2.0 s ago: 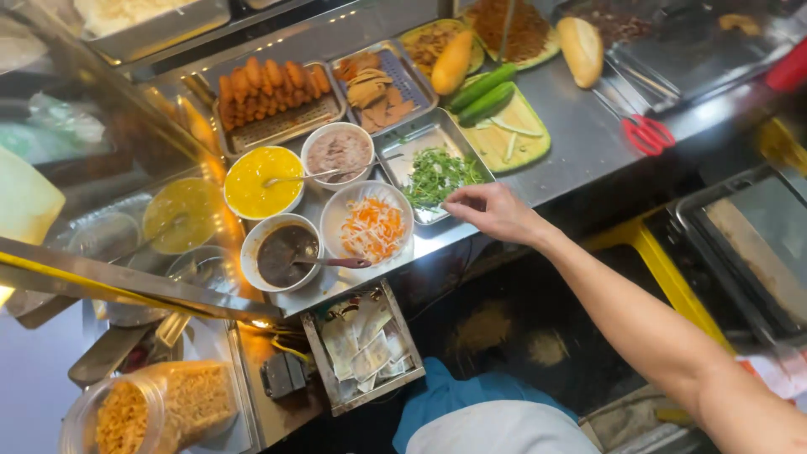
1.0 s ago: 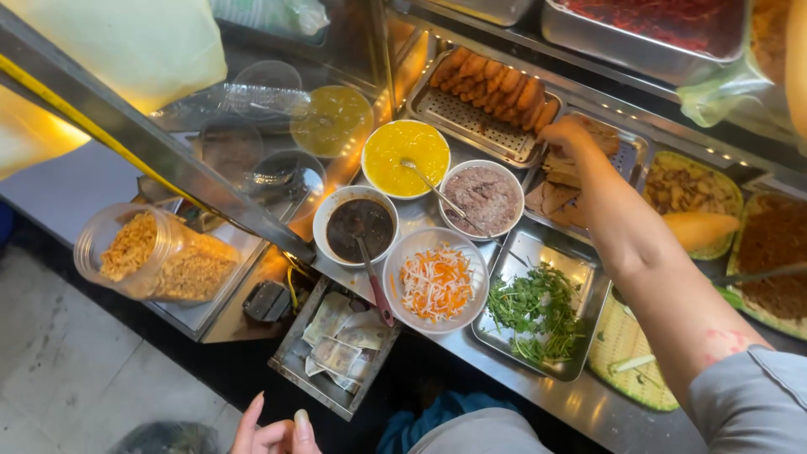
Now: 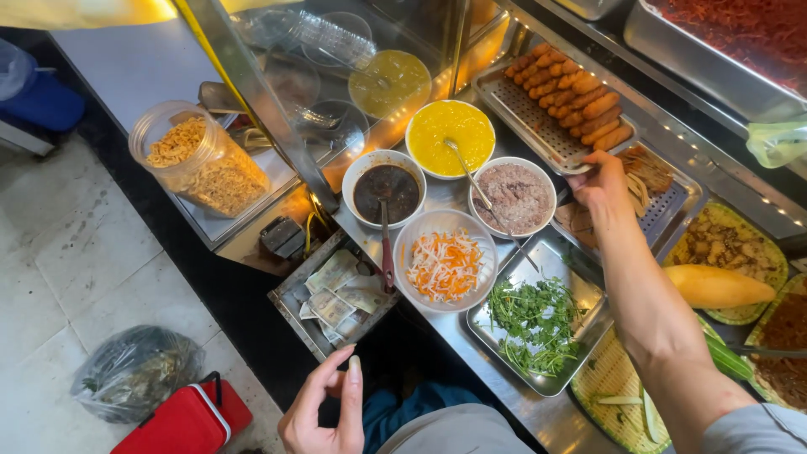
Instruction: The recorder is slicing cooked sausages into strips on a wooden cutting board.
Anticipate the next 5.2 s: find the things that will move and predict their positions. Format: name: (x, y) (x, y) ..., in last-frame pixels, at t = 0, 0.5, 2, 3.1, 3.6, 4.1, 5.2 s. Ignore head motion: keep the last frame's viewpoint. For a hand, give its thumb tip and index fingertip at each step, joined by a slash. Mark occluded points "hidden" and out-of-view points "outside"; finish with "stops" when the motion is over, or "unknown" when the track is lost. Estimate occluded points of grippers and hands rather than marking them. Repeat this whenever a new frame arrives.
perforated metal tray of sausages: (552, 107) (601, 145) outside outside outside outside outside
left hand: (356, 375)/(350, 352) (363, 380)/(364, 356) outside outside outside outside outside
right hand: (590, 159)/(590, 154) (637, 211)/(641, 209) (156, 61)/(161, 63) outside outside outside outside

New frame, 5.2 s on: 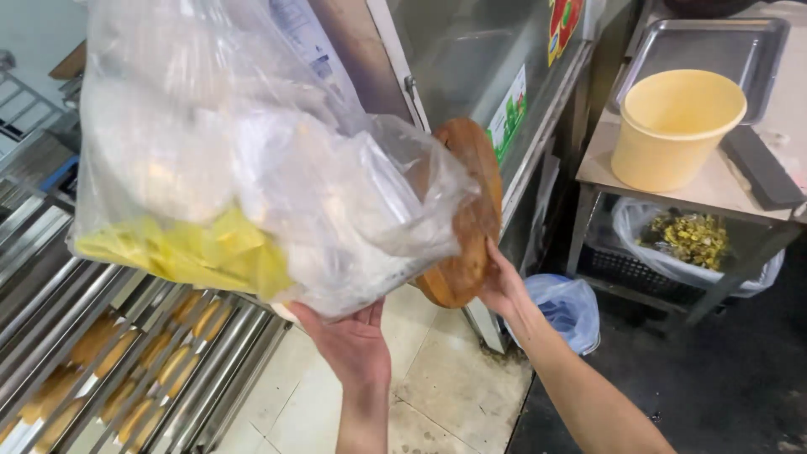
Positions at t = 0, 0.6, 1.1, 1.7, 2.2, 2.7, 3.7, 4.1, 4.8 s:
round wooden cutting board: (464, 214) (564, 218) outside outside outside stops
large clear plastic bag of supplies: (258, 170) (281, 201) hidden hidden hidden hidden hidden hidden hidden
right hand: (488, 244)/(469, 244) (635, 289)/(623, 266) outside outside outside outside outside outside outside

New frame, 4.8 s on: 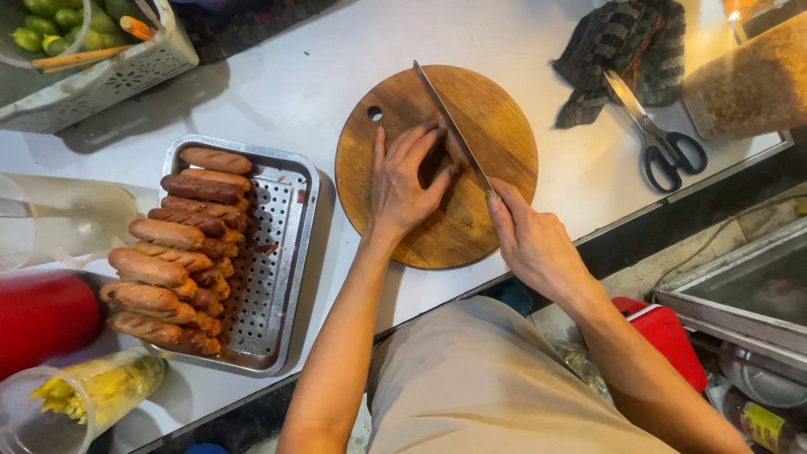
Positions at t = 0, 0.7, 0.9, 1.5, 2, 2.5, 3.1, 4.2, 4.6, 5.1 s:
long knife with wooden handle: (459, 136) (472, 162) (470, 156) (451, 145) (475, 190) (473, 155) (495, 146) (467, 144) (461, 145) (464, 153)
cooked sausage: (451, 145) (448, 143) (448, 138) (450, 141) (420, 133) (467, 120) stops
cooked sausage: hidden hidden hidden hidden hidden hidden (216, 233) (459, 154) stops
left hand: (453, 169)/(441, 134) (449, 167)/(436, 134) (450, 165)/(435, 132) (450, 171)/(436, 133) (410, 164)/(394, 131) (234, 246)/(157, 216) (307, 232)/(252, 177) (457, 185)/(449, 145) stops
right hand: (492, 202)/(483, 185) (506, 229)/(497, 206) (502, 219)/(494, 197) (480, 197)/(474, 185) (519, 260)/(508, 237) (506, 226)/(494, 223) (517, 218)/(511, 215) (504, 213)/(495, 196) (497, 214)/(490, 198) (499, 225)/(488, 206)

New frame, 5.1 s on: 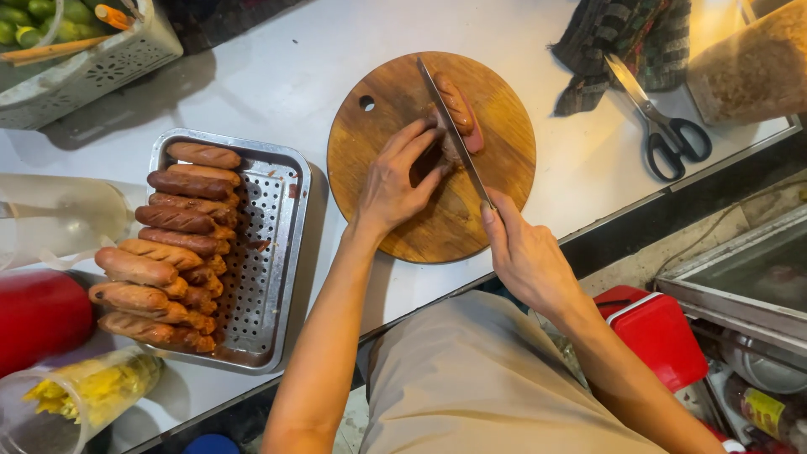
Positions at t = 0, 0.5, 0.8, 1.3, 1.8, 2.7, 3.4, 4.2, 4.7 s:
long knife with wooden handle: (456, 139) (467, 163) (456, 149) (465, 172) (481, 172) (472, 158) (455, 140) (454, 153) (458, 159)
cooked sausage: (449, 141) (442, 134) (433, 127) (439, 129) (450, 117) stops
cooked sausage: (203, 154) (203, 154) (203, 154) (203, 154) (203, 154) (232, 137) (441, 139) (439, 143) (439, 145)
left hand: (443, 169)/(440, 131) (442, 168)/(438, 130) (439, 166)/(435, 127) (438, 165)/(433, 127) (404, 168)/(398, 139) (273, 163)/(216, 109) (443, 173)/(428, 135) stops
right hand: (490, 214)/(479, 194) (495, 238)/(488, 215) (485, 218)/(479, 199) (495, 239)/(485, 223) (513, 243)/(505, 227) (503, 223)/(496, 213) (494, 212)/(486, 191) (499, 229)/(488, 210) (499, 233)/(493, 212)

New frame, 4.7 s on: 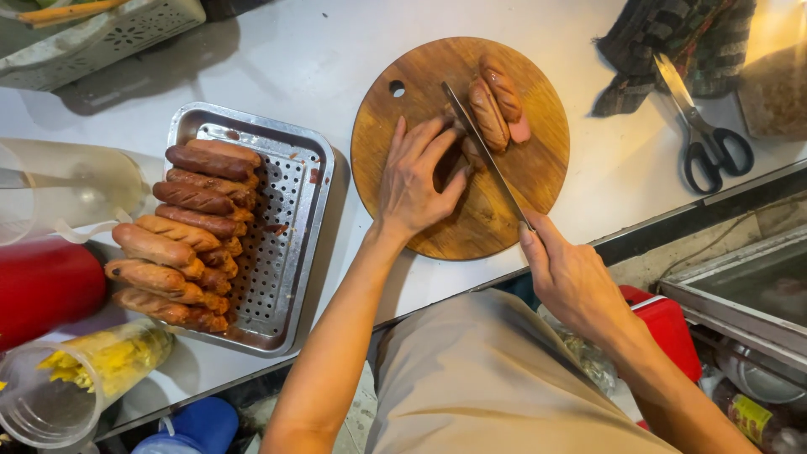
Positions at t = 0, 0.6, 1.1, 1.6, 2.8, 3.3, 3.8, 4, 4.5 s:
long knife with wooden handle: (488, 158) (462, 129) (504, 191) (483, 146) (482, 159) (499, 150) (488, 143) (481, 143) (469, 140)
cooked sausage: (468, 141) (464, 132) (464, 134) (461, 138) (483, 124) stops
cooked sausage: hidden hidden hidden hidden (216, 148) (345, 134) (464, 137) (461, 142) (458, 142)
left hand: (466, 171)/(458, 133) (463, 168)/(454, 131) (457, 174)/(454, 144) (458, 172)/(454, 139) (253, 158)/(156, 105) (373, 168)/(319, 93) (468, 178)/(455, 129) stops
right hand: (526, 239)/(519, 216) (498, 204)/(493, 183) (548, 270)/(535, 241) (518, 220)/(509, 201) (525, 231)/(516, 218) (533, 221)/(524, 208) (526, 219)/(518, 199) (522, 220)/(515, 198) (514, 217)/(501, 196)

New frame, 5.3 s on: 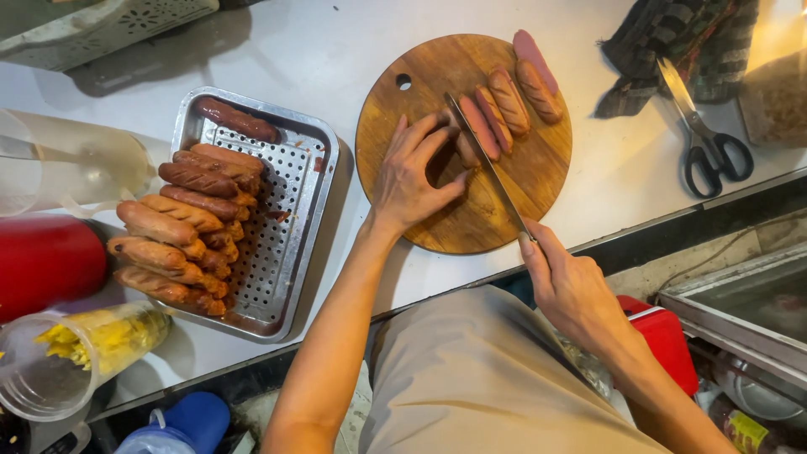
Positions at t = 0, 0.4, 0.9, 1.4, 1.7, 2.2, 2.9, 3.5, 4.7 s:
long knife with wooden handle: (489, 169) (481, 157) (464, 136) (494, 194) (481, 174) (462, 138) (450, 164) (478, 145) (454, 137)
cooked sausage: (463, 141) (461, 141) (457, 130) (454, 125) (443, 130) (447, 128) (462, 117) stops
cooked sausage: hidden hidden hidden hidden hidden hidden (229, 156) (401, 134) (445, 140)
left hand: (465, 176)/(452, 131) (465, 177)/(451, 133) (465, 177)/(451, 130) (455, 172)/(443, 130) (457, 168)/(439, 150) (445, 153)/(431, 118) (262, 169)/(192, 131) (414, 170)/(392, 101) (451, 177)/(439, 131)
right hand: (527, 246)/(520, 222) (521, 237)/(515, 213) (501, 209)/(496, 190) (535, 266)/(524, 242) (518, 249)/(510, 229) (495, 218)/(488, 197) (495, 229)/(486, 212) (509, 211)/(500, 194) (489, 210)/(483, 193)

